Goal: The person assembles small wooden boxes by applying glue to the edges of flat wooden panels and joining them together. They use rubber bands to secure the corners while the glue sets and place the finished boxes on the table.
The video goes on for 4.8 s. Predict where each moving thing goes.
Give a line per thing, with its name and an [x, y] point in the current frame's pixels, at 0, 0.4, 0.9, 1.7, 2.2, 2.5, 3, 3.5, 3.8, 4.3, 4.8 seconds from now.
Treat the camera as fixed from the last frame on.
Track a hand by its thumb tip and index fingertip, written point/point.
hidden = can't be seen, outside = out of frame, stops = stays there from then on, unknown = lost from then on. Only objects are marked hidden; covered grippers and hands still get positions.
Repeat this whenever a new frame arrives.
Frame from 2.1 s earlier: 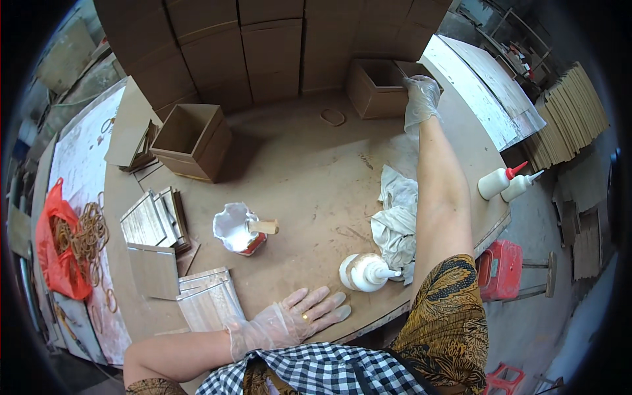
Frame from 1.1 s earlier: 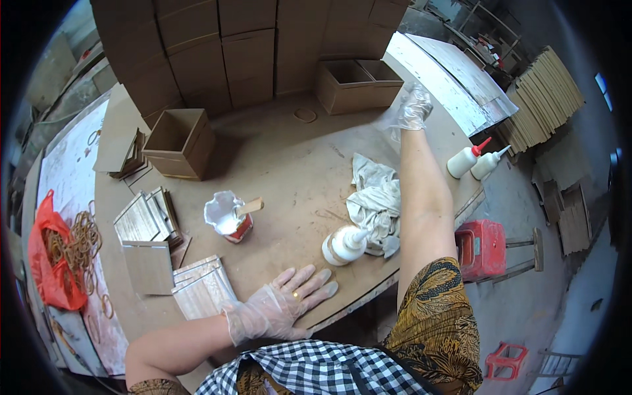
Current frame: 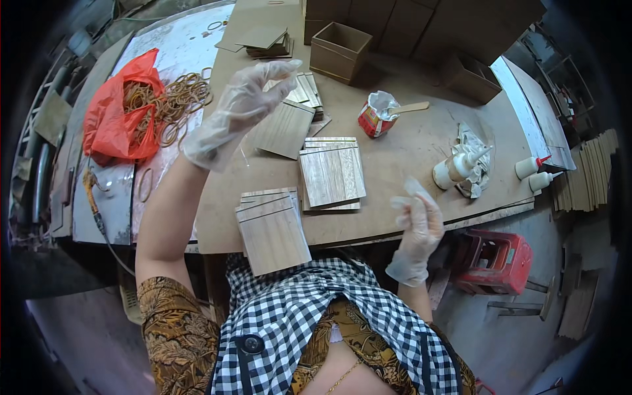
grooved light wooden panel: [275, 241] [275, 241] [277, 241] [277, 236] [222, 198] [215, 192] stops
thin brown board: [230, 40] [230, 40] [230, 40] [230, 40] [230, 40] [230, 40] [230, 40] [230, 40] [230, 40] [236, 50] [220, 127]
left hand: [299, 88]/[299, 72] [290, 124]/[291, 102] [268, 283]/[263, 206] [266, 273]/[259, 201] [233, 249]/[189, 173] [215, 234]/[195, 164] [166, 148]/[164, 137] [239, 66]/[240, 40] [258, 80]/[241, 48] [249, 86]/[243, 71] [198, 121]/[200, 115]
right hand: [417, 203]/[415, 193] [387, 211]/[388, 200] [385, 212]/[386, 202] [366, 214]/[365, 203] [360, 200]/[356, 190] [333, 196]/[329, 186] [331, 164]/[329, 154] [328, 147]/[325, 135] [371, 164]/[369, 155] [355, 162]/[352, 153] [225, 132]/[206, 100]

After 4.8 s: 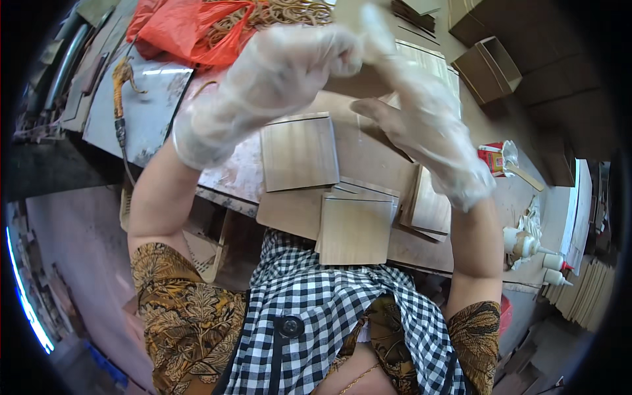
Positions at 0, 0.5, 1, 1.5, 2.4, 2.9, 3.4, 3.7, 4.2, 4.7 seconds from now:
thin brown board: [355, 81] [247, 124] [258, 124] [272, 119] [279, 123] [302, 135] [315, 128] [316, 126] [316, 125] [304, 128]
grooved light wooden panel: [354, 230] [354, 230] [354, 230] [354, 230] [354, 230] [354, 230] [352, 225] [353, 227] [353, 223] [198, 165]
left hand: [337, 59]/[347, 54] [268, 184]/[266, 166] [289, 180]/[283, 148] [295, 179]/[289, 145] [297, 176]/[298, 151] [336, 262]/[315, 212] [338, 255]/[309, 206] [342, 266]/[315, 206] [331, 259]/[326, 221] [184, 188]/[166, 166]
right hand: [367, 95]/[362, 40] [318, 107]/[316, 100] [333, 113]/[333, 102] [340, 110]/[345, 102] [343, 110]/[341, 96] [341, 101]/[339, 100] [336, 96]/[325, 95] [337, 92]/[325, 90] [338, 96]/[330, 90] [334, 100]/[339, 89]

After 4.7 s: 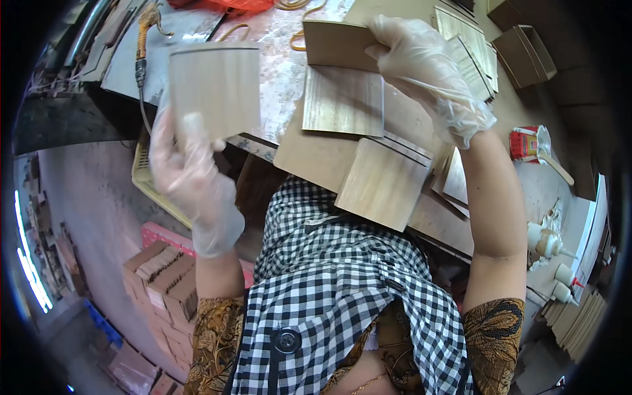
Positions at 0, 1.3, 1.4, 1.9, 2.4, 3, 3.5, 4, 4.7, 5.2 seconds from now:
grooved light wooden panel: [215, 91] [283, 69] [287, 69] [289, 69] [292, 71] [293, 70] [291, 71] [293, 67] [295, 67] [301, 76]
left hand: [195, 114]/[180, 92] [280, 85]/[276, 74] [290, 84]/[283, 70] [295, 93]/[284, 72] [297, 93]/[289, 77] [303, 91]/[294, 83] [298, 100]/[296, 73] [305, 96]/[303, 75] [301, 97]/[301, 78] [315, 124]/[247, 57]
right hand: [370, 46]/[376, 37] [376, 51]/[372, 45] [379, 51]/[374, 44] [381, 47]/[374, 40] [374, 46]/[368, 39] [376, 45]/[366, 39] [376, 46]/[366, 38] [364, 47]/[366, 40] [371, 46]/[360, 35] [442, 60]/[461, 8]

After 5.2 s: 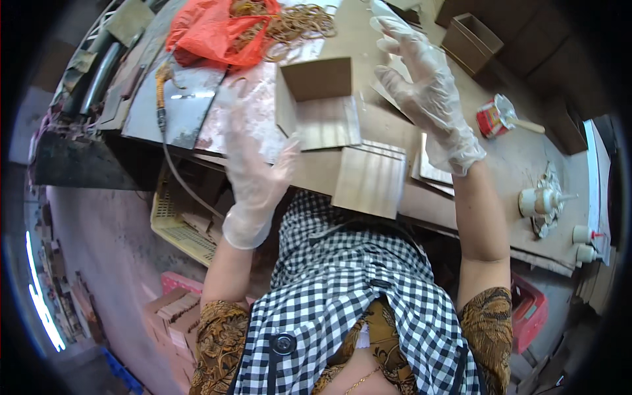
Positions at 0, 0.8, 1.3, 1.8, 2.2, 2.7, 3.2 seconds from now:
pair of grooved light wooden panels: [370, 180] [373, 181] [378, 183] [383, 197] [395, 202] [444, 195] [461, 188]
left hand: [303, 141]/[248, 97] [354, 209]/[399, 150] [361, 212]/[409, 149] [368, 231]/[403, 149] [378, 261]/[389, 150] [415, 246]/[446, 138] [445, 242]/[464, 133]
right hand: [381, 70]/[383, 27] [398, 249]/[395, 242] [385, 250]/[382, 240] [378, 245]/[387, 199] [379, 258]/[393, 185] [406, 248]/[446, 170] [444, 219]/[453, 152]

